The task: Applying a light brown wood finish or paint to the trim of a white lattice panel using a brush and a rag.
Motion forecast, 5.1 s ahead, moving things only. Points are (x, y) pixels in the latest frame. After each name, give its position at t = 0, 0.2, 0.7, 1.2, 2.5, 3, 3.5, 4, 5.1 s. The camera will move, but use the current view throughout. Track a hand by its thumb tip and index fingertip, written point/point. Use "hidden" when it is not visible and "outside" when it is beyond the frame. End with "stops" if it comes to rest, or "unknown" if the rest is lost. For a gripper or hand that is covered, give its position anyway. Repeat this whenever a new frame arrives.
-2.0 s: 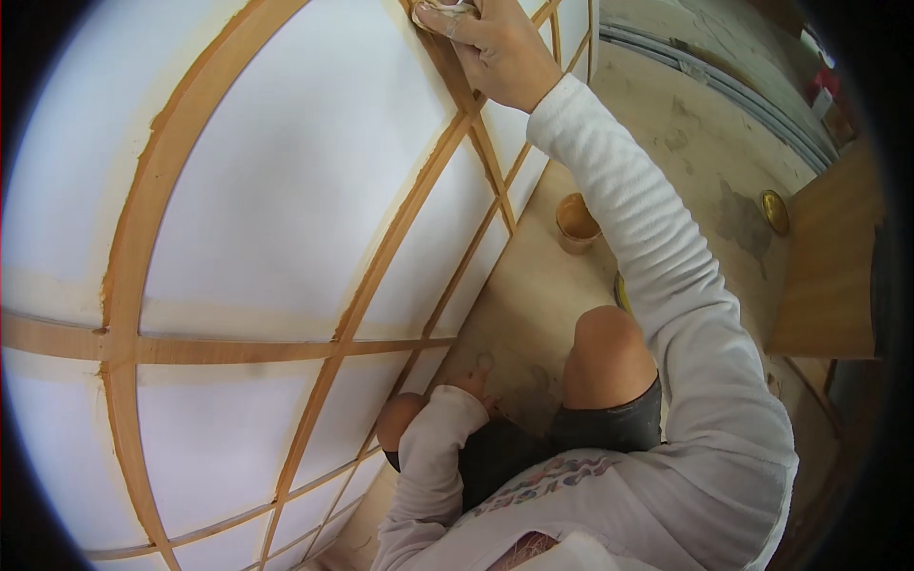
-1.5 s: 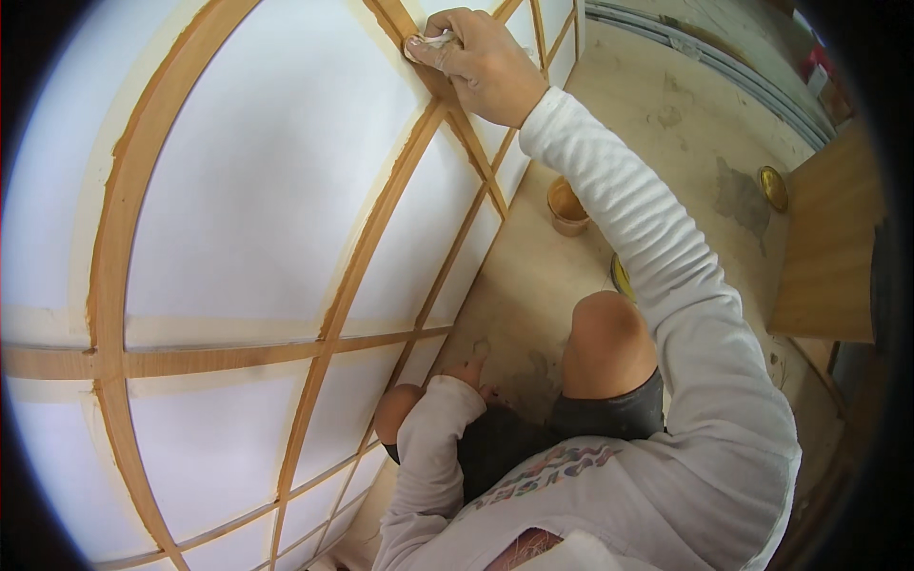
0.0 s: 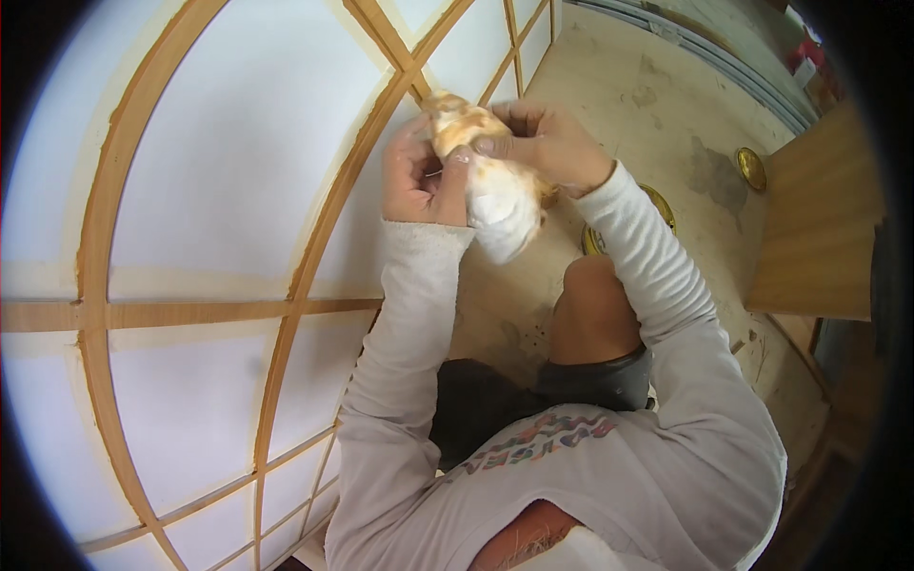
stained white rag: (488, 178) (487, 176) (514, 199) (454, 167) (478, 194) (453, 192) (455, 190) (428, 162) (474, 205)
left hand: (470, 152)/(431, 109) (455, 151)/(416, 114) (495, 169)/(504, 149) (455, 178)/(451, 153) (453, 350)/(450, 308) (446, 380)/(434, 338) (448, 375)/(436, 332) (451, 377)/(437, 333) (439, 258)/(422, 218)
right hand: (484, 140)/(473, 121) (500, 152)/(489, 134) (490, 150)/(473, 126) (432, 173)/(424, 136) (482, 165)/(485, 154) (459, 166)/(458, 151) (463, 163)/(461, 150) (436, 131)/(433, 116) (473, 163)/(446, 162)

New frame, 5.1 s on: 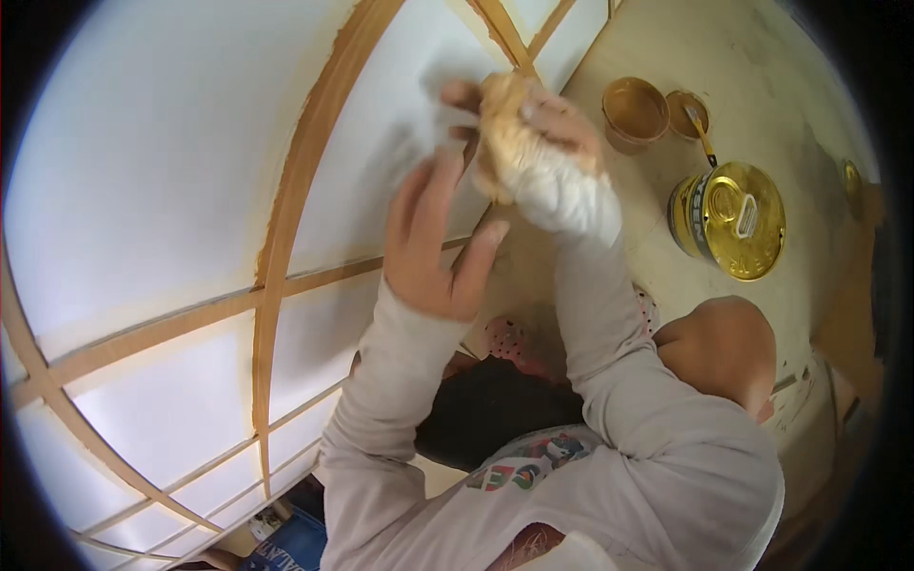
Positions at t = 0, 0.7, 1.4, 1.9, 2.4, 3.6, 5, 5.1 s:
stained white rag: (531, 160) (529, 151) (525, 89) (510, 68) hidden (788, 268) (541, 94) (534, 81)
yellow can with gold top: (730, 218) (730, 218) (730, 218) (730, 218) hidden (757, 216) (726, 227) (726, 227)
left hand: (472, 229)/(448, 172) (491, 171)/(498, 171) (527, 302)/(514, 255) (503, 326)/(488, 276) (518, 310)/(518, 269) (758, 268)/(773, 228) (486, 372)/(479, 319) (483, 373)/(477, 320)
right hand: (534, 93)/(490, 87) (503, 137)/(496, 102) (523, 85)/(519, 66) (509, 78)/(506, 50) outside (785, 270)/(793, 246) (534, 73)/(535, 69) (524, 77)/(529, 62)

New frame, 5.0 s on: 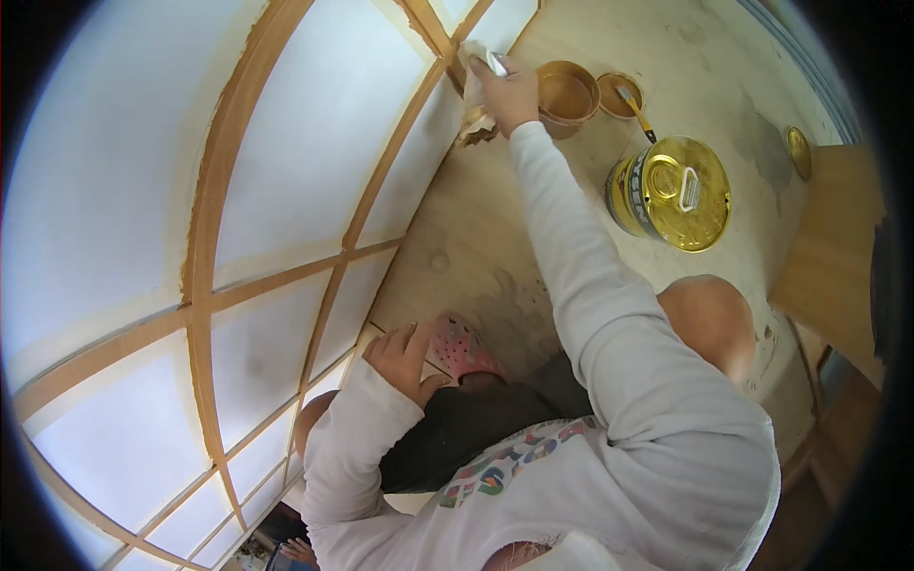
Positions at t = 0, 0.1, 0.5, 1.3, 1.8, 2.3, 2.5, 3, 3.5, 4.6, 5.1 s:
stained white rag: (480, 79) (473, 66) (453, 64) outside outside hidden hidden hidden hidden (688, 185) (688, 185)
yellow-handled paintbrush: (637, 113) (637, 113) (637, 113) (637, 113) (637, 113) (637, 113) (637, 113) (637, 113) (637, 113) (637, 113) (625, 84)
left hand: (445, 375)/(431, 319) (442, 377)/(428, 321) (430, 378)/(417, 320) (438, 377)/(422, 319) (441, 363)/(431, 308) (455, 350)/(446, 295) (456, 342)/(447, 289) (454, 339)/(450, 276) (451, 348)/(443, 278) (437, 350)/(429, 289) (440, 384)/(418, 324)
right hand: (472, 57)/(474, 54) (462, 62)/(467, 47) (442, 69)/(444, 45) outside outside unknown

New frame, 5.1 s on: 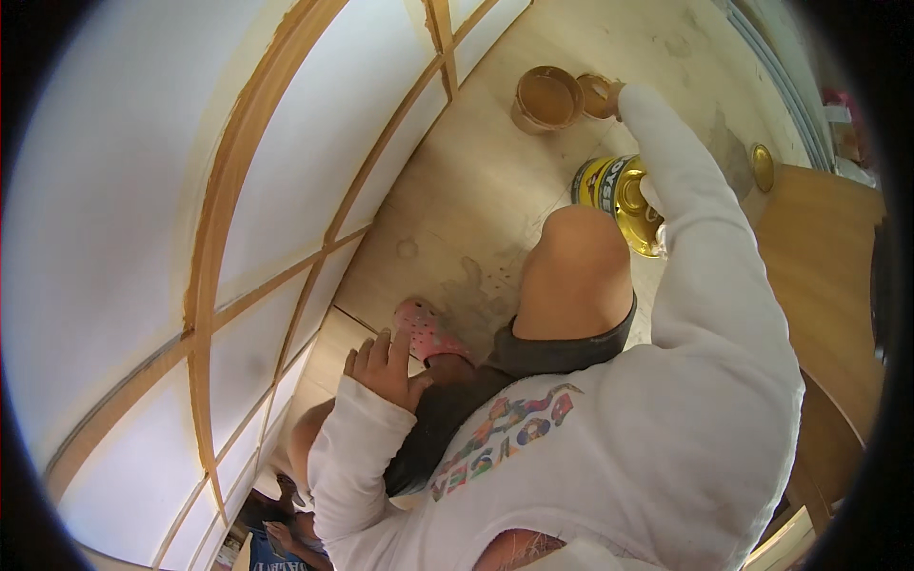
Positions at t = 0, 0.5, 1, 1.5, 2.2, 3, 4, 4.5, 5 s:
yellow-handled paintbrush: (601, 90) (646, 198) (550, 150) (505, 140) (539, 130) (718, 119) hidden hidden hidden
left hand: (423, 381)/(399, 326) (488, 318)/(489, 272) (483, 310)/(491, 273) (464, 324)/(471, 281) (462, 328)/(468, 273) (462, 301)/(458, 260) (469, 275)/(462, 248) (469, 275)/(459, 243) (466, 301)/(462, 253)
right hand: (605, 108)/(617, 108) (647, 96)/(636, 71) (595, 64)/(598, 56) (559, 82)/(562, 68) (602, 70)/(602, 64) (707, 63)/(698, 58) unknown

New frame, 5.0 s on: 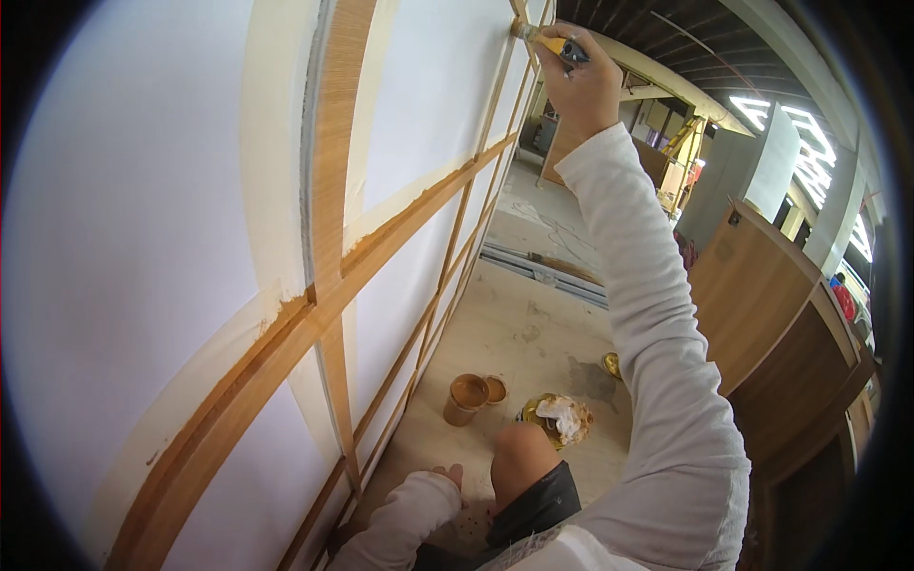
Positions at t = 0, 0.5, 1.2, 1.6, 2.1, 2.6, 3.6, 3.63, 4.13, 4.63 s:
yellow-handled paintbrush: (551, 41) (552, 46) (552, 47) (551, 63) (551, 61) (542, 67) (496, 367) (493, 369) (481, 382) (498, 369)
left hand: (465, 496)/(451, 474) (464, 491)/(449, 476) (466, 498)/(449, 478) (459, 490)/(444, 474) (460, 486)/(446, 475) (457, 490)/(447, 475) (456, 515)/(446, 481) stops
right hand: (536, 41)/(547, 29) (537, 49)/(547, 38) (539, 48)/(548, 41) (541, 63)/(548, 52) (538, 62)/(548, 51) (527, 73)/(536, 62) (492, 369)/(493, 361) (491, 372)/(492, 363) (478, 385)/(477, 377) (499, 362)/(497, 363)

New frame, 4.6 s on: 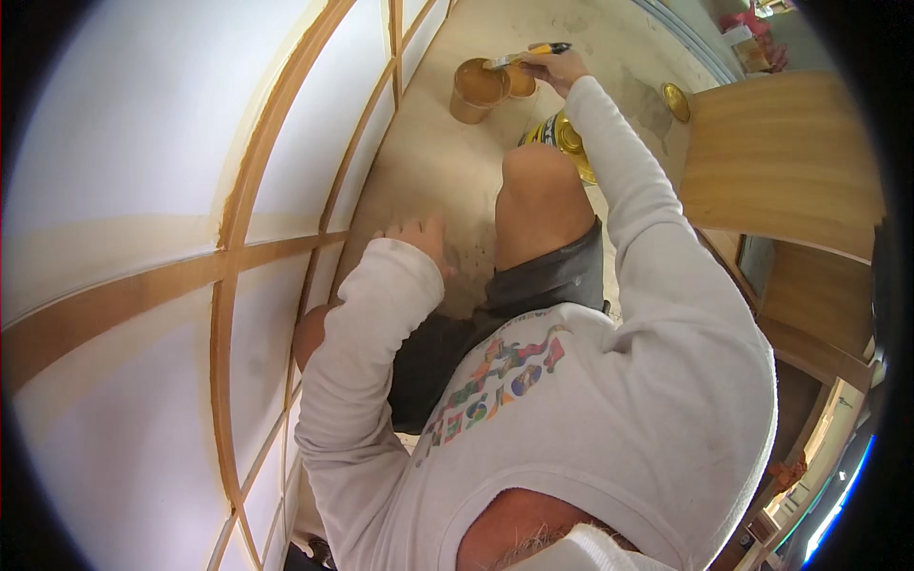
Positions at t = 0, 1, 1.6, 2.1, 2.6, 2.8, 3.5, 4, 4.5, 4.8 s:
yellow-handled paintbrush: (527, 54) hidden hidden hidden hidden hidden hidden hidden hidden (607, 87)
left hand: (443, 269)/(429, 216) (429, 249)/(417, 232) (433, 243)/(423, 228) (445, 241)/(431, 215) (443, 250)/(427, 220) (442, 241)/(426, 219) (444, 228)/(430, 216) (436, 224)/(427, 212) (440, 235)/(430, 208) (468, 208)/(475, 155)

